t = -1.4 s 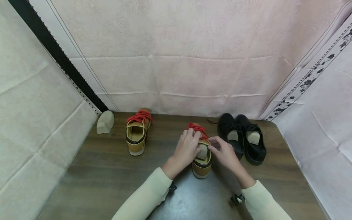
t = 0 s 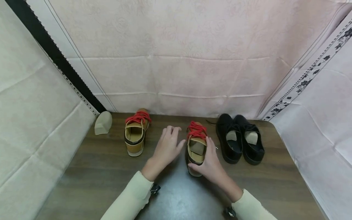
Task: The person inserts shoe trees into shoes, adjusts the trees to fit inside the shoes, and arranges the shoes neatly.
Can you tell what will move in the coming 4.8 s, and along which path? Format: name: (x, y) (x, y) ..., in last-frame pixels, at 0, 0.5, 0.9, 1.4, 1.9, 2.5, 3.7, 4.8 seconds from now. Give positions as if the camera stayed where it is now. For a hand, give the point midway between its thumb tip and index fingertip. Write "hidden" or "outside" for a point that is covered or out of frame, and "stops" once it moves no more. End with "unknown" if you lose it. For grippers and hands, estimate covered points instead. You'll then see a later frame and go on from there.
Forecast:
tan shoe with red laces: (196, 147) (200, 141) (204, 137) (207, 135) stops
beige shoe tree: (197, 147) (201, 141) (205, 137) (207, 135) stops
left hand: (182, 135) (168, 139) (162, 145) (165, 151) (166, 150) (155, 142) (117, 136) (119, 137)
right hand: (197, 149) (201, 142) (206, 137) (208, 135) (206, 135) (188, 135) (148, 135) (142, 132)

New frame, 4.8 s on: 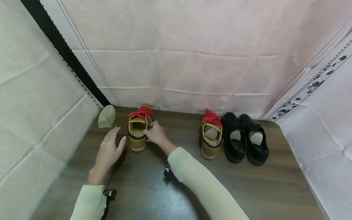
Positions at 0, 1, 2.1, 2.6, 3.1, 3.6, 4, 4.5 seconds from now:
tan shoe with red laces: (140, 128) (152, 133) (180, 143) (181, 148) stops
left hand: (121, 132) (130, 133) (147, 139) (149, 140) (136, 132) (117, 120) (107, 117) (103, 117)
right hand: (145, 128) (163, 129) (191, 143) (190, 147) stops

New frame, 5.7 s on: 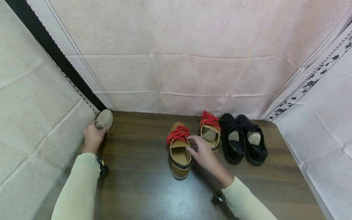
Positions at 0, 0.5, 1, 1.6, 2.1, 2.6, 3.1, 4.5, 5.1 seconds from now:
beige shoe tree: (104, 120) (108, 122) (118, 124) (129, 129) (139, 136) (149, 146) (159, 158) (179, 159) (183, 157)
left hand: (100, 124) (104, 125) (112, 128) (122, 133) (131, 140) (140, 149) (151, 158) (176, 157) (184, 154)

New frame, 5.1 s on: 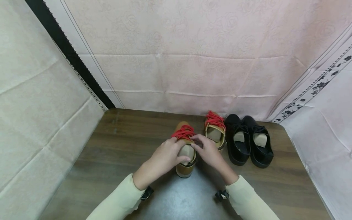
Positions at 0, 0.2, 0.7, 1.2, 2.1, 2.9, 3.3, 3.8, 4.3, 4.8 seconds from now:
left hand: (188, 152) (188, 153) (188, 152) (188, 149) (185, 147) (183, 143) (184, 142) (181, 139) (182, 139) (177, 142)
right hand: (189, 142) (189, 142) (189, 142) (190, 141) (190, 141) (189, 141) (189, 142) (189, 142) (189, 144) (191, 150)

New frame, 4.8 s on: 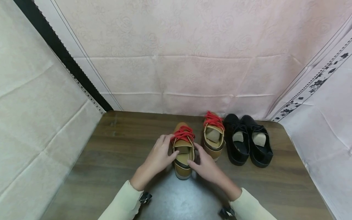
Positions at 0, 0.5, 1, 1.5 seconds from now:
tan shoe with red laces: (183, 151) (183, 150) (184, 144) (185, 137)
beige shoe tree: (183, 150) (183, 149) (183, 143) (184, 137)
left hand: (175, 144) (172, 146) (170, 144) (167, 141)
right hand: (189, 151) (184, 154) (187, 149) (189, 143)

